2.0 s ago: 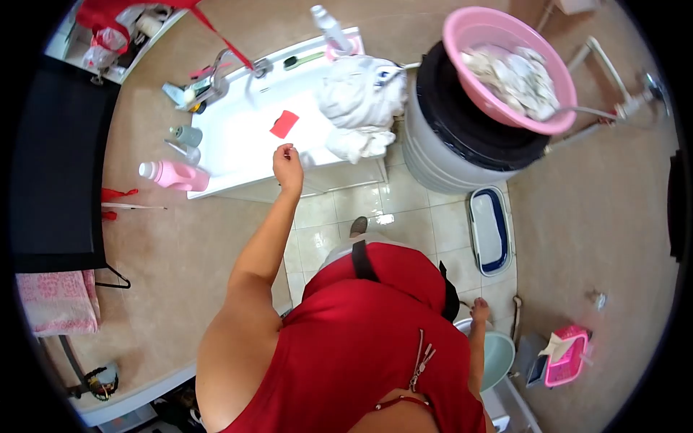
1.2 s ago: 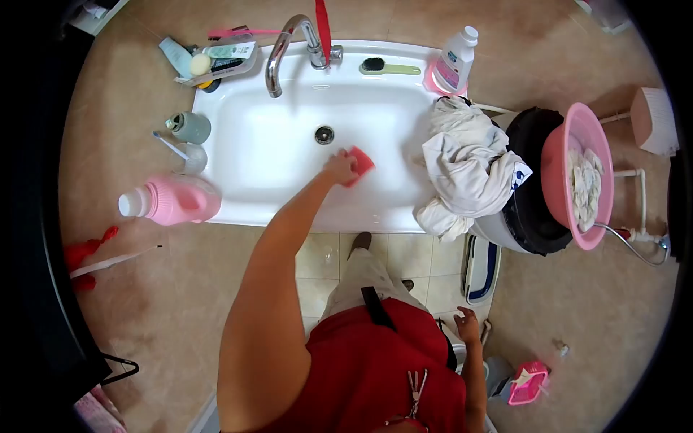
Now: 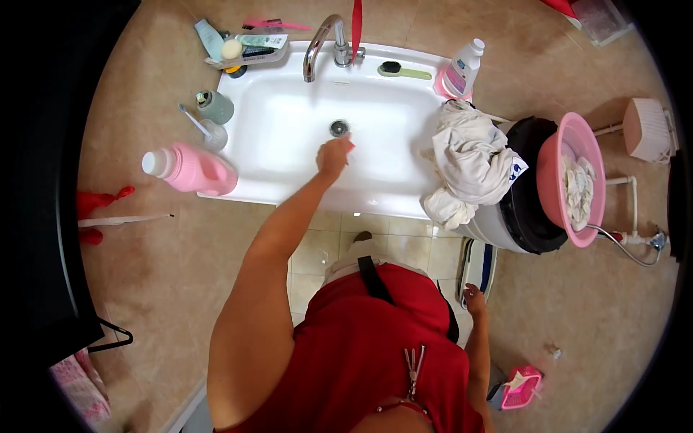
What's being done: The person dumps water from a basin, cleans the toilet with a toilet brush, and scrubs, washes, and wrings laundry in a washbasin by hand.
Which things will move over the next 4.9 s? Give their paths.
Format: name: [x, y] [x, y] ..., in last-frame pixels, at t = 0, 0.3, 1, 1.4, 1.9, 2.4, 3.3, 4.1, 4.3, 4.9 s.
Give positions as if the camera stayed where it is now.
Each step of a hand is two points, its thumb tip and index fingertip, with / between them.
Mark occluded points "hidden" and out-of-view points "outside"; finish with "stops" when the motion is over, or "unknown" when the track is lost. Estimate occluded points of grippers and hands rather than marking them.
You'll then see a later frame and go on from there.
red scrubbing cloth: [350, 145] [292, 80] [297, 66] stops
small cream garment: [571, 184] [571, 184] [571, 184] [571, 184] [554, 161] [614, 157] [587, 178] [553, 167] [563, 175] [637, 165]
left hand: [349, 135]/[346, 152] [271, 70]/[287, 69] [297, 75]/[294, 75] [331, 132]/[325, 126] [458, 175]/[451, 159] [585, 185]/[582, 166] [601, 175]/[600, 169] [549, 194]/[550, 178] [563, 204]/[558, 187] [615, 167]/[605, 161]
right hand: [464, 290]/[467, 284] [460, 295]/[464, 289] [536, 270]/[540, 263] [577, 199]/[584, 190] [554, 174]/[558, 159] [651, 164]/[642, 158] [595, 180]/[586, 170] [561, 180]/[565, 166] [575, 176]/[575, 167] [657, 187]/[655, 176]

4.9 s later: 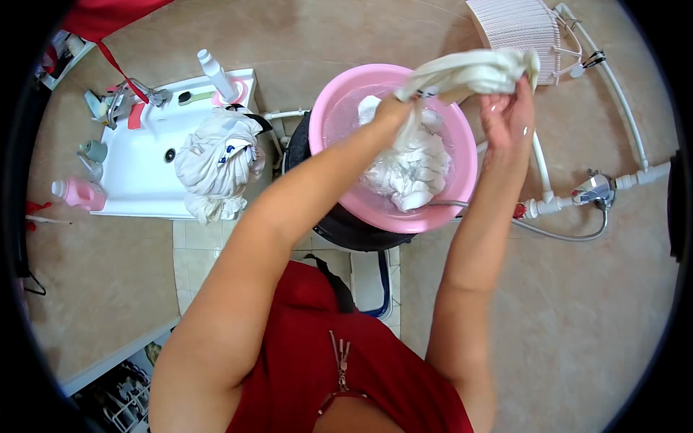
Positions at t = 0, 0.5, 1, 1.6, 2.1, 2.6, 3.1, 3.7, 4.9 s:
small cream garment: [471, 73] [426, 130] [408, 145] [402, 144] [208, 95] [137, 116] [136, 160] [118, 177] [138, 183]
plain white garment: [412, 168] [412, 168] [412, 168] [412, 168] [412, 168] [412, 168] [412, 168] [412, 168] [390, 144]
left hand: [420, 94]/[412, 96] [415, 111]/[418, 106] [390, 113]/[406, 122] [384, 108]/[388, 122] [186, 70]/[207, 73] [115, 105]/[121, 111] [123, 157]/[132, 158] [97, 168]/[97, 158] [205, 152]/[209, 131]
right hand: [524, 79]/[510, 63] [449, 127]/[428, 112] [435, 131]/[419, 120] [410, 122]/[407, 117] [181, 97]/[192, 81] [135, 89]/[135, 98] [126, 135]/[134, 138] [127, 196]/[137, 189] [386, 137]/[392, 135]

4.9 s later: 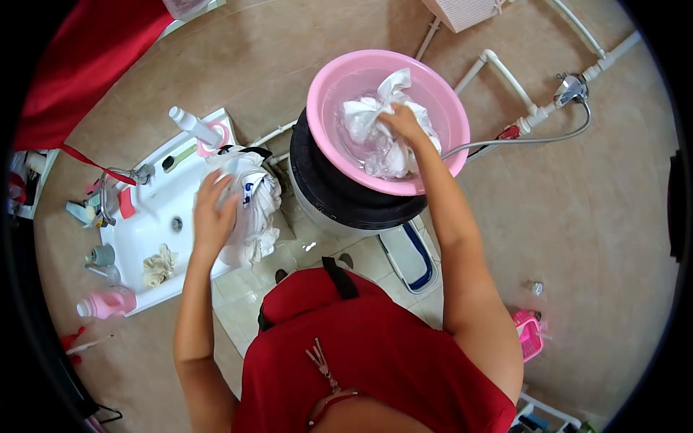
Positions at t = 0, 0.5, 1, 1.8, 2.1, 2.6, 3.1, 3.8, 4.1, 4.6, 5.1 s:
plain white garment: [387, 121] [412, 92] [391, 116] [404, 117] [385, 128] [382, 134] [406, 86] [436, 115] [434, 106] [421, 121] [226, 170]
left hand: [235, 198]/[229, 177] [403, 105]/[392, 105] [393, 131]/[377, 111] [405, 91]/[393, 81] [363, 132]/[365, 105] [373, 144]/[363, 131] [391, 84]/[410, 93] [452, 107]/[446, 101] [453, 135]/[449, 122] [419, 166]/[425, 158] [151, 179]/[154, 169]
right hand: [381, 117]/[384, 112] [441, 56]/[445, 59] [395, 124]/[398, 121] [421, 98]/[411, 98] [408, 126]/[421, 89] [397, 126]/[399, 112] [427, 69]/[420, 49] [426, 106]/[409, 97] [422, 97]/[411, 94] [400, 112]/[400, 106] [228, 188]/[219, 176]

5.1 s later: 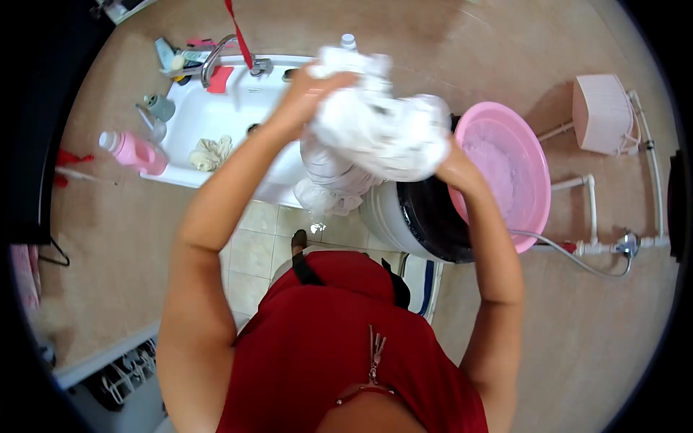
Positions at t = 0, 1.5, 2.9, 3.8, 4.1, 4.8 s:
plain white garment: [379, 124] [257, 148] stops
white T-shirt with blue print: [336, 170] [549, 115] [494, 170] [504, 187] [497, 192] [485, 176]
left hand: [356, 80]/[355, 75] [235, 182]/[232, 171] [506, 183]/[491, 166] [543, 211]/[535, 201] [521, 163]/[516, 154] [494, 191]/[497, 168]
right hand: [409, 147]/[403, 130] [601, 120]/[608, 116] [501, 178]/[507, 175] [525, 189]/[516, 183] [531, 192]/[526, 189] [499, 182]/[509, 167]

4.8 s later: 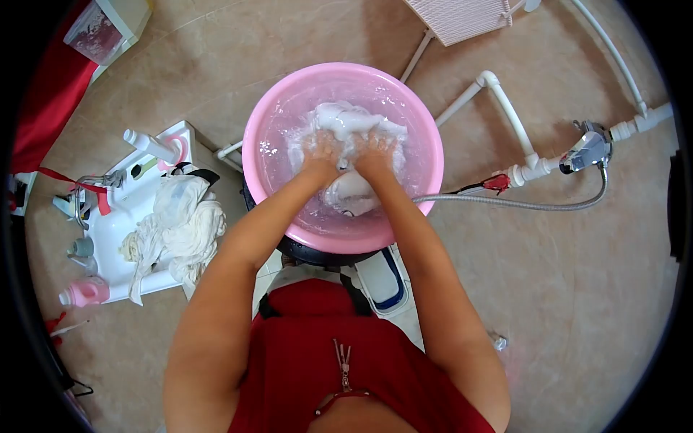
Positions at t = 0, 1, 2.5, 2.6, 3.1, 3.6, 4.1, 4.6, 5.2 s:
white T-shirt with blue print: [349, 149] [360, 151] [342, 145] [340, 145] [350, 101] [337, 129] [348, 138] [351, 134] [362, 106]
left hand: [346, 171]/[340, 140] [328, 138]/[318, 129] [310, 152]/[310, 149] [302, 150]/[302, 149] outside outside [320, 188]/[332, 137] [324, 180]/[330, 149] [312, 147]/[326, 172]
right hand: [352, 154]/[358, 130] [405, 140]/[409, 139] [367, 163]/[368, 155] [375, 162]/[374, 155] [459, 16]/[451, 23] [363, 19]/[373, 1] [342, 169]/[342, 150] [350, 163]/[351, 145] [411, 46]/[410, 26]

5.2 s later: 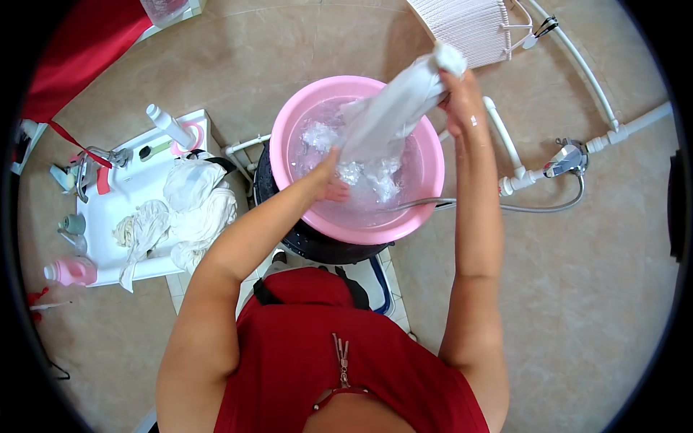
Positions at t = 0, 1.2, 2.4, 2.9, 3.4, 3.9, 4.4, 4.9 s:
white T-shirt with blue print: [390, 114] [427, 169] [431, 131] [432, 162] [382, 175] [200, 161] [125, 229] [125, 240]
left hand: [336, 146]/[342, 172] [400, 128]/[431, 135] [380, 104]/[403, 109] [434, 151]/[432, 137] [409, 229]/[408, 219] [165, 120]/[173, 117] [122, 242]/[117, 238] [197, 194]/[178, 177]
right hand: [440, 71]/[440, 55] [436, 148]/[423, 135] [455, 110]/[483, 100] [430, 133]/[415, 127] [382, 168]/[376, 170] [328, 144]/[318, 140] [364, 158]/[364, 153] [349, 182]/[354, 172]

